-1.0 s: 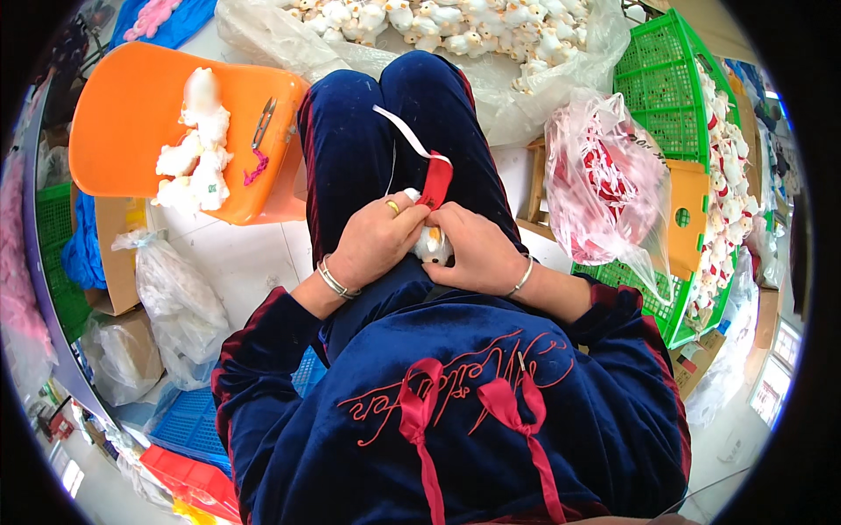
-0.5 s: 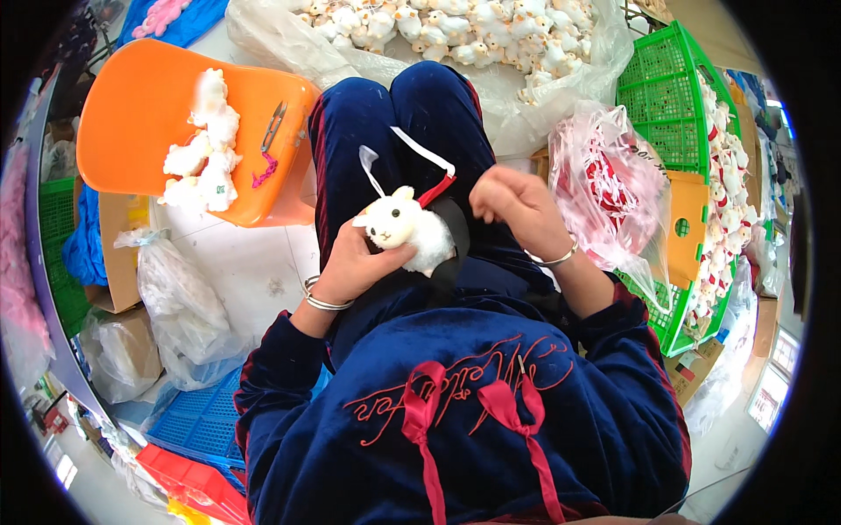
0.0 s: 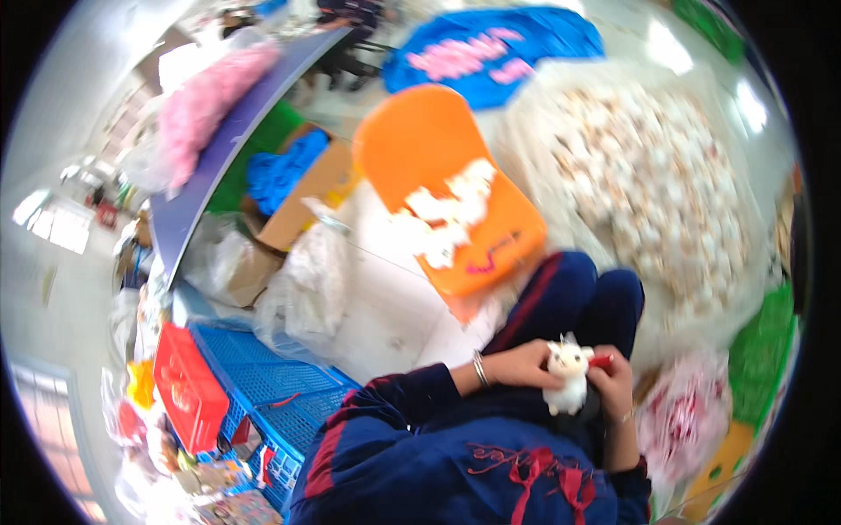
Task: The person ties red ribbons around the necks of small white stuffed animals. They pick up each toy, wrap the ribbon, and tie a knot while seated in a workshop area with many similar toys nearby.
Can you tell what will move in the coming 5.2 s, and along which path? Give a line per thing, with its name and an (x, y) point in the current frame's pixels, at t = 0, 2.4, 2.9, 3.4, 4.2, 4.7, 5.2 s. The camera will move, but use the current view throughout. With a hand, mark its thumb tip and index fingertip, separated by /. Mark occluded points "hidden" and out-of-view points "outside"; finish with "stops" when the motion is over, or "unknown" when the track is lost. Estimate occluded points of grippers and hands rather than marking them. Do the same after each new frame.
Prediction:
small white plush lamb: (566, 375) (559, 355) (558, 354) (557, 354) (562, 359) (554, 394) (562, 381)
red ribbon with white ends: (599, 360) (581, 349) (581, 348) (580, 348) (588, 348) (586, 383) (585, 380)
left hand: (556, 389)/(574, 372) (561, 354)/(564, 351) (562, 354)/(564, 353) (560, 353)/(562, 353) (558, 368)/(569, 349) (542, 406)/(564, 381) (558, 390)/(562, 375)

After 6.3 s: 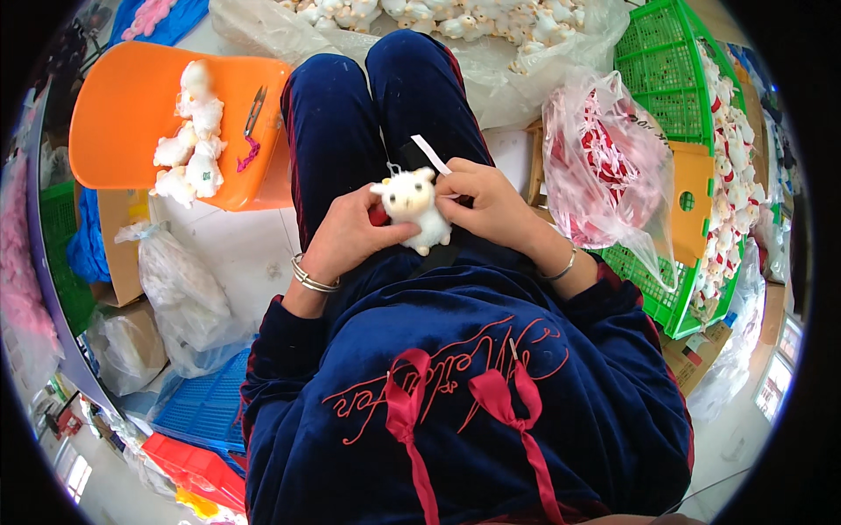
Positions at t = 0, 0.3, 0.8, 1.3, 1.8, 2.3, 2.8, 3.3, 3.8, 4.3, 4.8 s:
small white plush lamb: (415, 210) (413, 201) (409, 183) (416, 183) (405, 187) (422, 176) (411, 188) (401, 190) stops
red ribbon with white ends: (413, 206) (409, 204) (409, 189) (414, 188) (409, 162) (419, 143) (412, 155) (405, 175) (408, 185) (401, 181) (397, 183)
left hand: (413, 229)/(398, 204) (415, 224)/(395, 203) (409, 200)/(393, 202) (416, 191)/(406, 192) (406, 179)/(401, 180) (423, 170)/(415, 178) (407, 179)/(399, 179) (399, 173)/(405, 173) (399, 194)/(403, 187) (393, 200)/(391, 192) (327, 182)/(311, 170)
right hand: (442, 204)/(441, 201) (437, 205)/(437, 199) (428, 186)/(431, 181) (430, 189)/(432, 182) (414, 182)/(416, 177) (428, 170)/(430, 166) (414, 175)/(422, 170) (418, 183)/(416, 178) (410, 141)/(400, 133) (399, 165)/(398, 159) (405, 154)/(410, 154)

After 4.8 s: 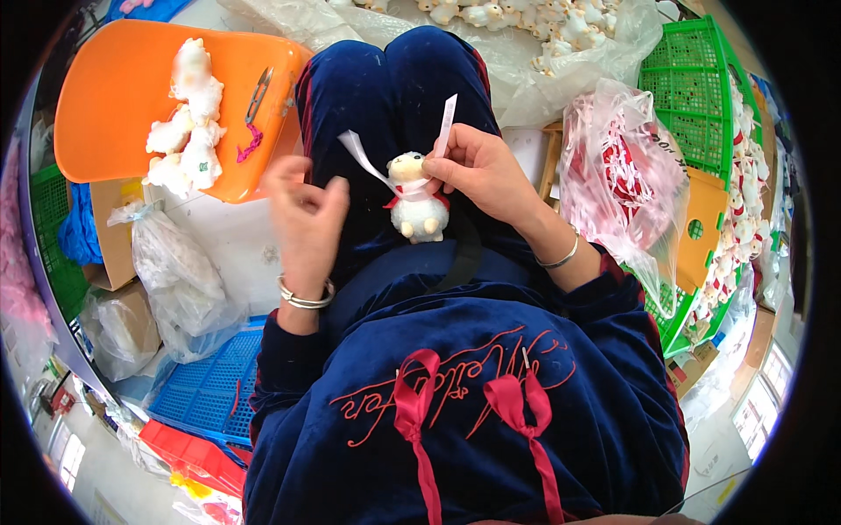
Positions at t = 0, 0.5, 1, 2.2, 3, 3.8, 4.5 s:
left hand: (337, 186)/(320, 173) (406, 205)/(408, 183) (413, 194)/(406, 183) (407, 189)/(405, 185) (406, 194)/(405, 192) stops
right hand: (425, 163)/(430, 162) (430, 146)/(433, 155) (432, 167)/(433, 175) (420, 187)/(421, 181) (422, 217)/(416, 208) (419, 194)/(408, 191) (425, 183)/(423, 176)

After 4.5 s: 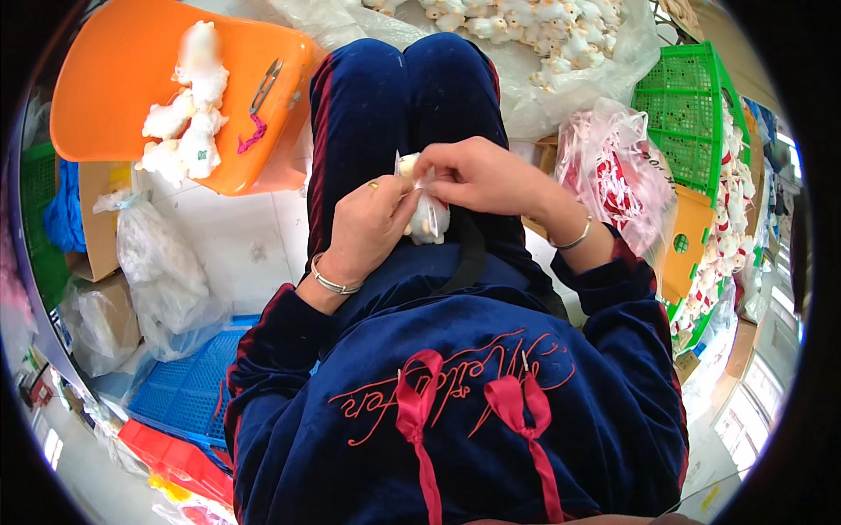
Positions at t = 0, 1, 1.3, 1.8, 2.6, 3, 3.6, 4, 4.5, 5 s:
red ribbon with white ends: (422, 189) (427, 188) (424, 184) (420, 190) (405, 197) (404, 200) (434, 183) (439, 185) (444, 183) (444, 180)
left hand: (417, 194)/(407, 191) (416, 196)/(407, 194) (418, 195)/(409, 191) (396, 205)/(386, 200) (385, 214)/(386, 223) (380, 194)/(393, 214) (425, 190)/(432, 184) (429, 191)/(430, 185) (437, 189)/(438, 183) (441, 187)/(445, 176)
right hand: (435, 186)/(433, 180) (470, 129)/(467, 116) (439, 174)/(427, 155) (436, 181)/(447, 178) (415, 194)/(436, 187) (407, 204)/(420, 191) (439, 185)/(444, 183) (442, 174)/(449, 181) (446, 173)/(451, 186) (450, 170)/(453, 178)

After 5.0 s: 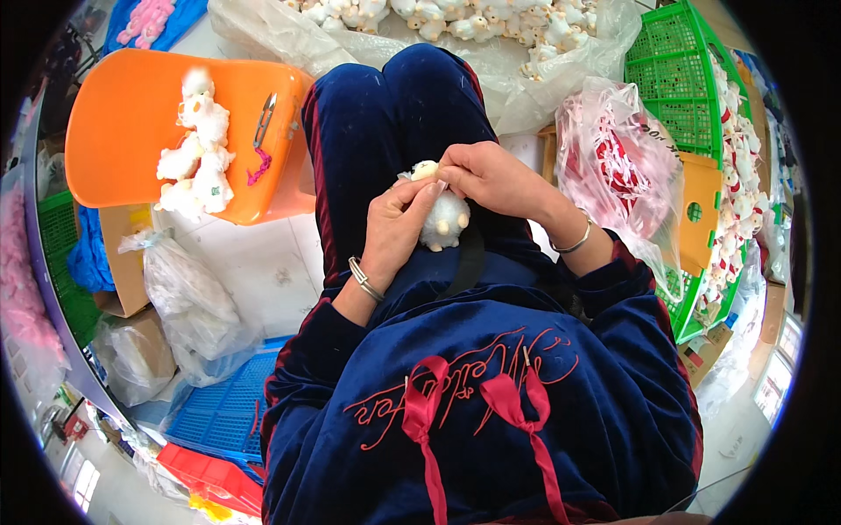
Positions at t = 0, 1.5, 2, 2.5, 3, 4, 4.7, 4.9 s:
small white plush lamb: (439, 206) (446, 204) (441, 202) (449, 203) (454, 205) (450, 203) (460, 204) (464, 205)
red ribbon with white ends: (440, 185) (451, 186) (445, 193) (452, 186) (454, 182) (462, 187) (471, 195) (474, 200)
left hand: (438, 192)/(441, 181) (437, 193)/(441, 189) (436, 191)/(440, 191) (442, 190)/(446, 192) (451, 199)/(452, 199) (444, 197)/(446, 196) (461, 217)/(463, 210) (466, 223)/(469, 214)
right hand: (442, 174)/(448, 182) (470, 174)/(479, 173) (456, 231)/(457, 223) (509, 156)/(506, 165) (449, 170)/(448, 166) (544, 118)/(513, 152) (465, 169)/(477, 196) (482, 182)/(480, 197)

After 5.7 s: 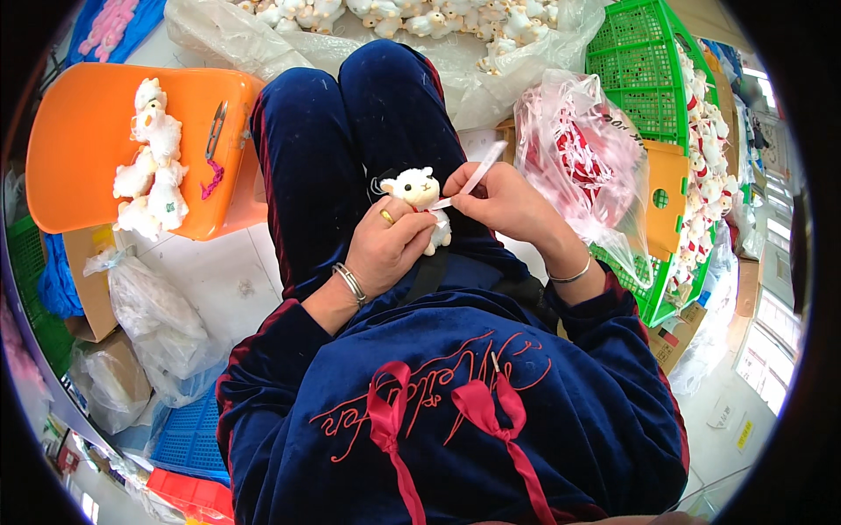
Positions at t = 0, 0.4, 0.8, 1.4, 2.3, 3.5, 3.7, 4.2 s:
left hand: (428, 230)/(430, 222) (427, 228)/(430, 218) (418, 219)/(420, 213) (418, 217)/(420, 211) (422, 225)/(425, 216) (416, 207)/(416, 205) stops
right hand: (452, 198)/(453, 202) (431, 215)/(433, 206) (468, 267)/(462, 260) (467, 172)/(457, 180) (437, 209)/(439, 204) (469, 156)/(463, 150) (442, 183)/(444, 177) (458, 200)/(457, 197)

